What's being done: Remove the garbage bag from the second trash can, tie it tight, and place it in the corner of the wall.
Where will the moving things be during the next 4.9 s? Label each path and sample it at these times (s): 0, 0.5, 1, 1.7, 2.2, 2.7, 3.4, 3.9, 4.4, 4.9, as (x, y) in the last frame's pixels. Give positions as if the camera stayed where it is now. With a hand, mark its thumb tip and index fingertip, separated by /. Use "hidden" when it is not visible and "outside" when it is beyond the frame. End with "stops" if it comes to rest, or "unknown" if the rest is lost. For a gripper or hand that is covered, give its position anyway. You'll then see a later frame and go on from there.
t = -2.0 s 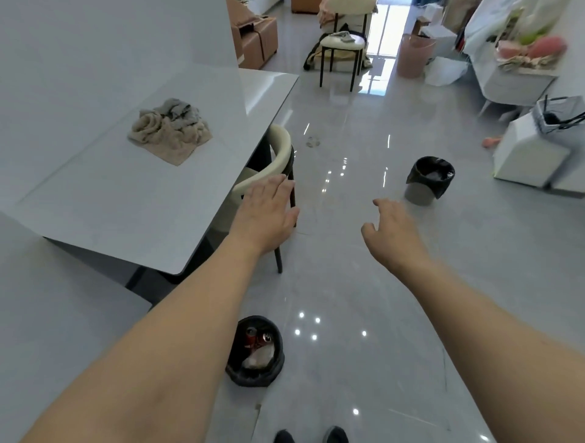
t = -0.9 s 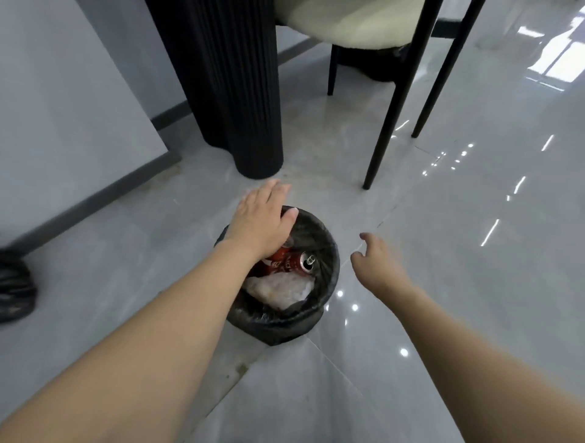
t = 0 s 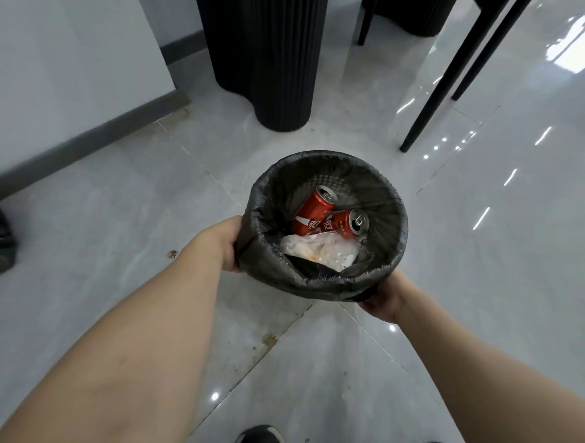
black garbage bag with red cans: (322, 227) (322, 223) (334, 222) (355, 215) (555, 140) outside outside outside outside outside
left hand: (270, 229)/(275, 242) (251, 212)/(263, 217) (272, 197)/(283, 205) (284, 80)/(277, 93) outside outside outside outside outside (563, 245)/(555, 249)
right hand: (362, 259)/(349, 265) (397, 265)/(391, 257) (407, 243)/(397, 234) (448, 150)/(442, 130) outside outside outside outside outside outside

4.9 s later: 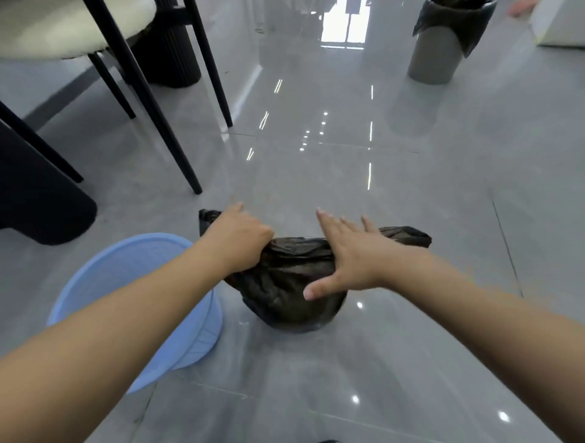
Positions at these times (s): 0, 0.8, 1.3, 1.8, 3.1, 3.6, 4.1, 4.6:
black garbage bag with red cans: (294, 279) (308, 265) (321, 249) (323, 264) (314, 253) (311, 260) (310, 271) (312, 265)
left hand: (254, 240)/(256, 244) (236, 222)/(238, 233) (292, 272)/(266, 268) (286, 318)/(295, 302) (281, 236)/(287, 238) (257, 240)/(254, 246) (285, 212)/(279, 221) (273, 203)/(270, 217)
right hand: (306, 290)/(319, 211) (362, 230)/(386, 244) (368, 196)/(381, 202) (378, 209)/(371, 201) (305, 218)/(287, 216) (289, 274)/(293, 273) (301, 270)/(311, 274) (335, 239)/(331, 239)

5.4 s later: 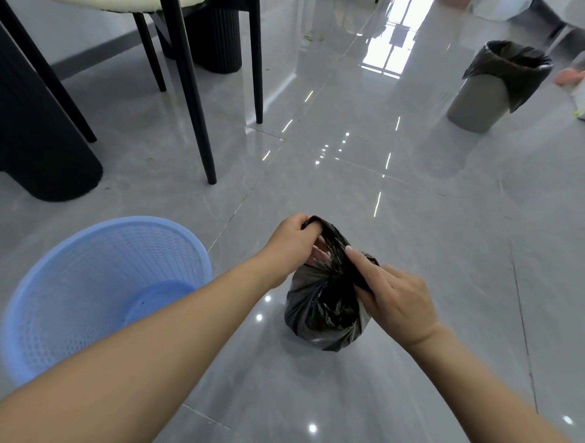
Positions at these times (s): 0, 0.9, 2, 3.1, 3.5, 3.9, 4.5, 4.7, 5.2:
black garbage bag with red cans: (327, 297) (337, 321) (333, 327) (330, 326) (330, 318) (336, 317) (305, 324) (308, 324) (323, 346)
left hand: (320, 222)/(323, 234) (323, 272)/(322, 267) (339, 277)/(334, 261) (295, 295)/(292, 294) (297, 289)/(278, 304) (332, 306)/(320, 309) (312, 248)/(299, 261) (302, 257)/(297, 272) (307, 292)/(304, 274)
right hand: (357, 273)/(351, 250) (357, 287)/(371, 293) (353, 270)/(358, 284) (355, 292)/(375, 314) (363, 283)/(375, 307) (359, 273)/(353, 275) (325, 307)/(330, 309) (337, 294)/(334, 294) (334, 305)/(343, 316)

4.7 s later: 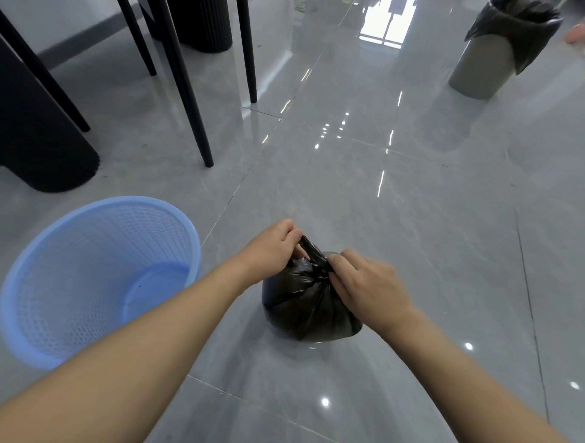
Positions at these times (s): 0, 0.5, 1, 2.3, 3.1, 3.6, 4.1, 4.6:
black garbage bag with red cans: (309, 294) (326, 316) (331, 295) (324, 289) (319, 299) (283, 199) (33, 162) outside
left hand: (300, 230)/(296, 244) (306, 263)/(303, 246) (306, 273)/(303, 269) (310, 255)/(306, 276) (304, 288)/(314, 253) (248, 149)/(246, 157) outside outside
right hand: (337, 264)/(333, 265) (334, 275)/(343, 285) (333, 264)/(356, 275) (347, 260)/(347, 262) (331, 295)/(333, 270) (306, 136)/(301, 143) outside outside

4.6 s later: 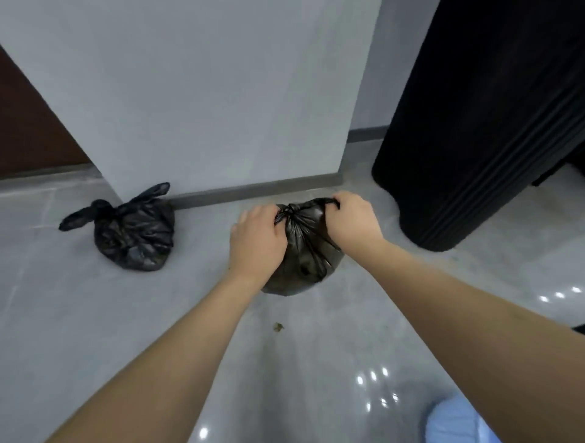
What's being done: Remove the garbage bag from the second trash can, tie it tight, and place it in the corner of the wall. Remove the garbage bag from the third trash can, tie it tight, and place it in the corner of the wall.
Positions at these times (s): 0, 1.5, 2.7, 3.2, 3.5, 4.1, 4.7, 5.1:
black garbage bag with red cans: (303, 247) (206, 219) (206, 219) hidden hidden hidden hidden hidden
left hand: (279, 217)/(279, 219) (249, 207)/(244, 198) unknown
right hand: (334, 201)/(330, 212) (306, 211)/(310, 187) unknown

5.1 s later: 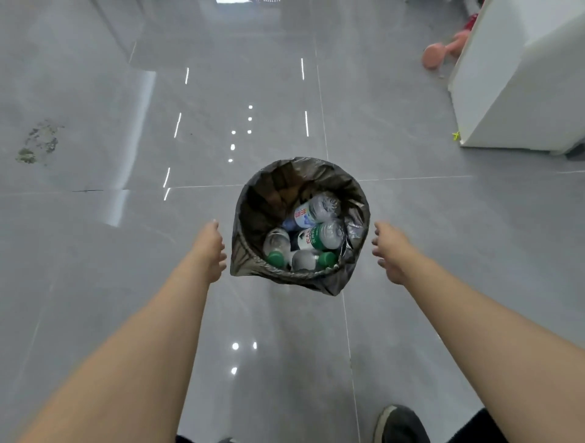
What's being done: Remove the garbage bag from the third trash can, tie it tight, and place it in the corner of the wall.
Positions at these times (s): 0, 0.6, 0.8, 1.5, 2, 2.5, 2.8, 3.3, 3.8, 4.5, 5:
black garbage bag with plastic bottles: (301, 226) (302, 223) (300, 227) (297, 226) (299, 226) (295, 251) (297, 252) (299, 245) (303, 239) (217, 182) (21, 281)
left hand: (217, 221)/(225, 239) (244, 240)/(257, 248) (234, 242)/(249, 248) (244, 193)/(242, 192) (241, 196)/(241, 192) (248, 215)/(228, 220) (250, 285)/(233, 236) (220, 241)/(233, 243) (248, 240)/(249, 259) (58, 113)/(36, 143) outside
right hand: (373, 223)/(366, 232) (349, 254)/(345, 259) (365, 236)/(344, 250) (357, 185)/(353, 191) (343, 179)/(341, 187) (353, 185)/(353, 194) (331, 286)/(352, 203) (382, 231)/(378, 243) (341, 228)/(368, 250) (284, 65)/(269, 78) (62, 216)/(97, 222)

